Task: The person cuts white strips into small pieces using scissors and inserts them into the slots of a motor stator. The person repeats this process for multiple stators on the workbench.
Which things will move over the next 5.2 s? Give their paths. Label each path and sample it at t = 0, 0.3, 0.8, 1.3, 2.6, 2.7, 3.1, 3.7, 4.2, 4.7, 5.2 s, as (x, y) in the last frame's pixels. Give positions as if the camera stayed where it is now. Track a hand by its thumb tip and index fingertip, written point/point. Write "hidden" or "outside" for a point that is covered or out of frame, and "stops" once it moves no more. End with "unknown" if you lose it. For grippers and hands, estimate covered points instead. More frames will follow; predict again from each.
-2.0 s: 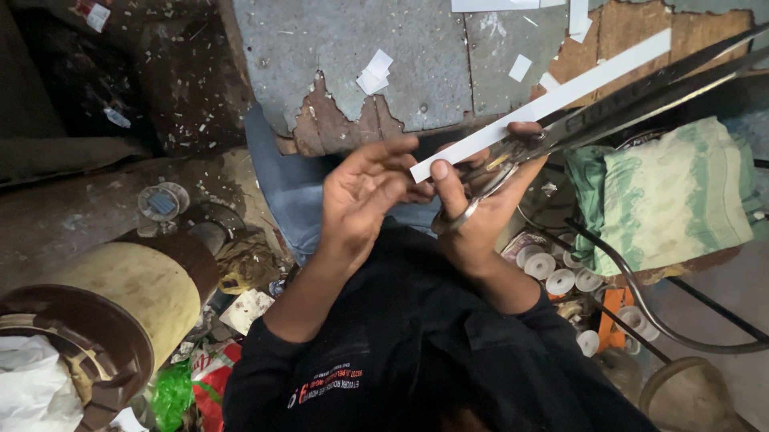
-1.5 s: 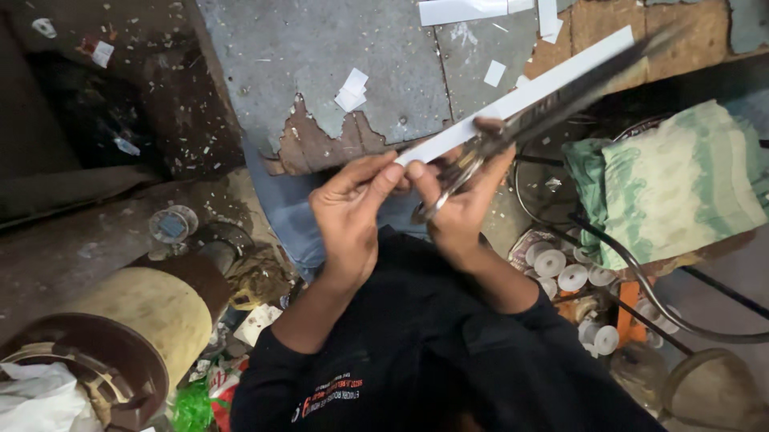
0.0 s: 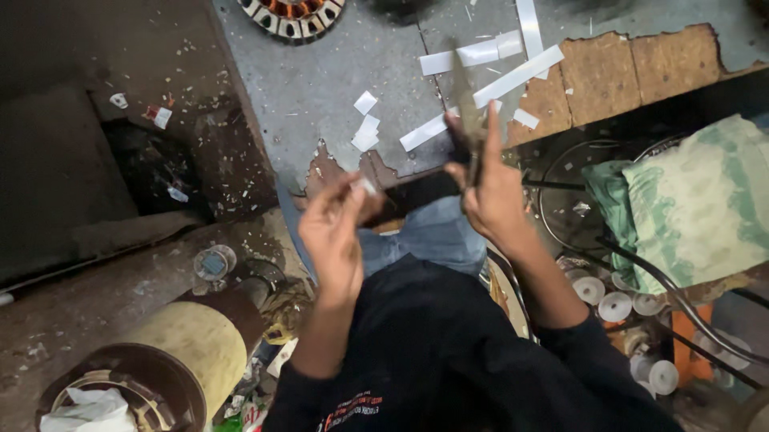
large metal scissors: (469, 120) (399, 173) (501, 149) (515, 133) (420, 220) (418, 217) (431, 95) (383, 193) (528, 151) (534, 134) (481, 195)
white insulation strip: (483, 96) (428, 133) (490, 129) (475, 138) (464, 107) (464, 107) (464, 107) (457, 137) (490, 139) (478, 135) (446, 124)
small white square piece: (368, 186) hidden hidden hidden (385, 179) (382, 175) hidden hidden hidden hidden hidden
left hand: (356, 193)/(356, 177) (361, 210)/(362, 198) (387, 205)/(389, 189) (383, 216)/(386, 196) (381, 185)/(378, 172) (375, 184)/(373, 170) (347, 147)/(345, 128) (361, 191)/(346, 169) (395, 195)/(397, 178) (397, 199)/(400, 176) (375, 181)/(365, 156)
right hand: (448, 168)/(499, 112) (409, 214)/(428, 154) (411, 191)/(460, 152) (405, 197)/(458, 148) (430, 273)/(419, 216) (428, 271)/(417, 214) (457, 161)/(458, 78) (412, 184)/(421, 157) (421, 181)/(468, 154) (421, 184)/(469, 152) (446, 217)/(477, 165)

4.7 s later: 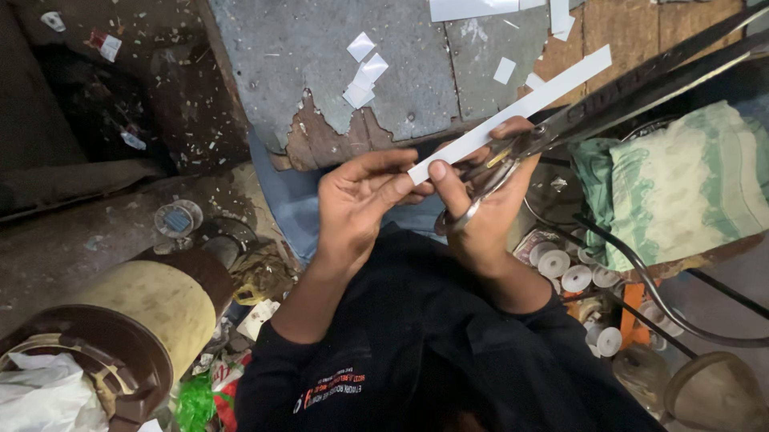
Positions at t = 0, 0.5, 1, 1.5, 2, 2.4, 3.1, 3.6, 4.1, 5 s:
large metal scissors: (574, 122) (491, 180) (425, 196) (432, 201) (492, 91) (485, 103) (493, 191) (573, 117) (570, 122) (431, 201)
white insulation strip: (509, 115) (472, 98) (477, 100) (482, 76) (482, 76) (479, 84) (422, 122) (483, 138) (476, 144) (487, 116)
small white square piece: hidden hidden hidden (401, 151) (367, 142) (392, 148) hidden hidden hidden hidden
left hand: (407, 178)/(412, 152) (383, 155)/(372, 124) (392, 159)/(390, 142) (395, 160)/(394, 144) (355, 144)/(363, 125) (378, 152)/(389, 139) (361, 186)/(350, 162) (392, 187)/(404, 167) (395, 199)/(400, 168) (388, 167)/(384, 151)
right hand: (436, 164)/(495, 133) (448, 199)/(492, 147) (438, 262)/(423, 191) (434, 257)/(426, 198) (469, 139)/(523, 78) (461, 147)/(510, 81) (426, 205)/(463, 162) (433, 169)/(508, 124) (429, 180)/(507, 126) (441, 270)/(426, 192)

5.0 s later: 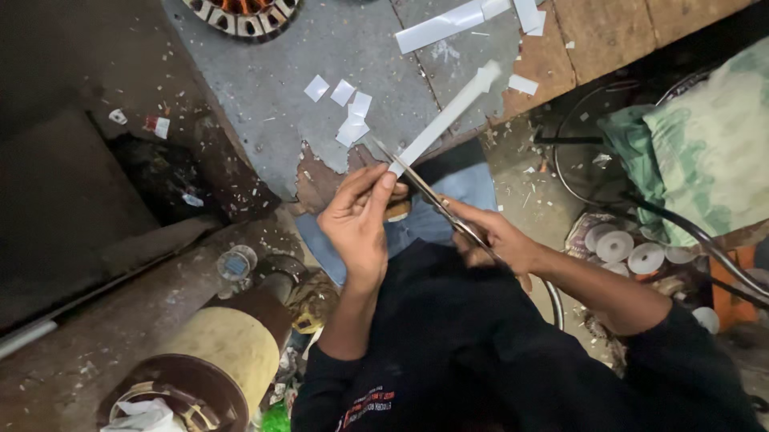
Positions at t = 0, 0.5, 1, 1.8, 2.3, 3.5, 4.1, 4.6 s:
large metal scissors: (442, 206) (433, 212) (405, 105) (520, 146) (531, 110) (456, 211) (437, 203) (375, 73)
white insulation strip: (445, 120) (483, 64) (483, 64) (438, 107) (444, 133) (431, 118) (429, 74) (429, 74)
small white square piece: hidden (386, 175) (375, 170) hidden hidden hidden (389, 160) (349, 156)
left hand: (387, 181)/(381, 168) (380, 181)/(378, 168) (367, 172)/(366, 160) (388, 163)/(384, 152) (398, 188)/(400, 170) (378, 164)/(374, 150) (384, 168)/(379, 154) (340, 164)/(336, 147)
right hand: (462, 272)/(438, 198) (447, 262)/(429, 202) (437, 152)/(440, 61) (427, 177)/(459, 136) (420, 167)/(471, 123) (463, 269)/(446, 195) (446, 254)/(430, 194) (418, 132)/(410, 40)

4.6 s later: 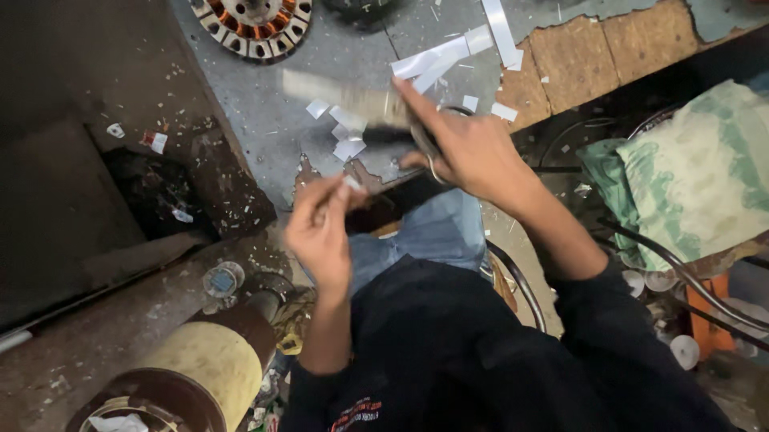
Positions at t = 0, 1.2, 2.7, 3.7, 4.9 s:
large metal scissors: (379, 110) (525, 126) (438, 221) (436, 105) (502, 174)
white insulation strip: (440, 66) (445, 159) (430, 152) (428, 112) (406, 193)
left hand: (344, 190)/(341, 174) (400, 202)/(404, 185) (394, 191)/(391, 178) (347, 196)/(347, 180) (378, 221)/(373, 209)
right hand: (415, 164)/(412, 84) (425, 180)/(469, 142) (449, 278)/(426, 212) (437, 149)/(457, 88) (447, 207)/(475, 168)

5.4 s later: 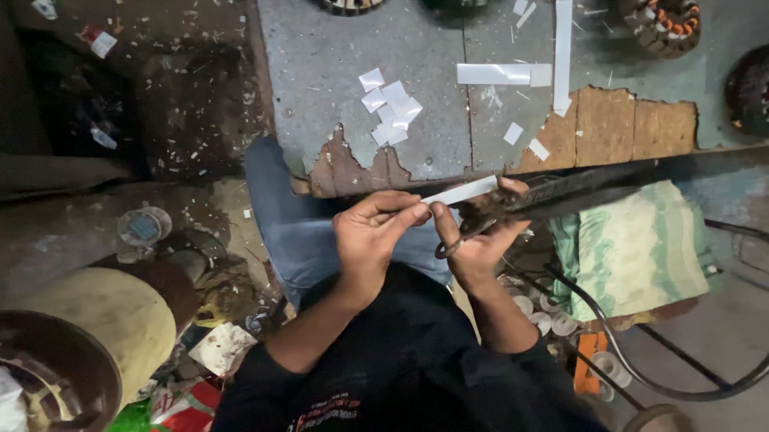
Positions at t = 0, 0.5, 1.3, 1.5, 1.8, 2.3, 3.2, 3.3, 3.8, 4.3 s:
large metal scissors: (529, 200) (558, 158) (558, 166) (552, 173) (536, 184) (531, 184) (434, 233) (432, 234) (427, 232) (462, 104)
white insulation strip: (460, 192) (462, 188) (462, 193) (462, 193) (461, 194) (460, 195) (446, 168) (446, 167) (467, 108) hidden
small white square piece: hidden hidden hidden hidden hidden hidden hidden hidden (412, 181) (352, 142)
left hand: (417, 209)/(415, 199) (417, 210)/(426, 191) (418, 214)/(426, 193) (415, 216)/(419, 185) (426, 212)/(427, 197) (423, 213)/(422, 198) (406, 191)/(404, 176) (406, 191)/(404, 176) (405, 190)/(403, 175) (342, 154)/(342, 135)
right hand: (436, 208)/(502, 181) (449, 195)/(509, 163) (446, 200)/(511, 166) (444, 200)/(507, 169) (439, 206)/(501, 175) (438, 205)/(500, 170) (438, 296)/(424, 221) (442, 298)/(425, 221) (426, 287)/(423, 224) (453, 150)/(487, 84)

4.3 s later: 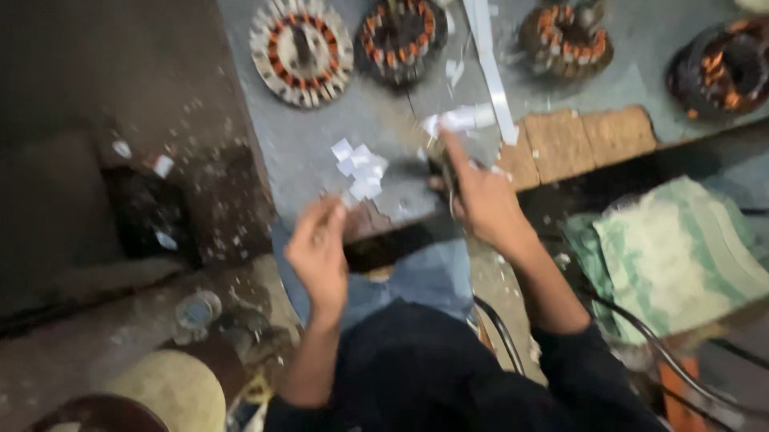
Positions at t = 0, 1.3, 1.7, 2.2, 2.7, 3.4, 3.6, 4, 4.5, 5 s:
large metal scissors: (435, 150) (506, 196) (519, 180) (534, 189) (457, 277) (430, 255) (434, 256) (443, 125) (471, 227) (523, 200)
white insulation strip: hidden (428, 203) (434, 213) (436, 214) (415, 202) (415, 198) (456, 125) (456, 163) (457, 209) (434, 231)
small white square piece: (347, 200) hidden hidden hidden hidden hidden (399, 211) (363, 203) (429, 261) (432, 247)
left hand: (341, 212)/(339, 196) (402, 220)/(401, 211) (404, 236)/(407, 220) (413, 246)/(399, 207) (394, 218)/(390, 204) (394, 218)/(391, 206) (394, 216)/(393, 203) (356, 212)/(352, 193) (418, 262)/(423, 254) (420, 244)/(420, 233)
right hand: (439, 188)/(450, 130) (429, 223)/(468, 197) (429, 218)/(474, 190) (427, 221)/(477, 193) (457, 333)/(453, 262) (436, 307)/(424, 248) (439, 304)/(424, 249) (471, 170)/(470, 111) (471, 219)/(486, 198) (442, 233)/(483, 205)

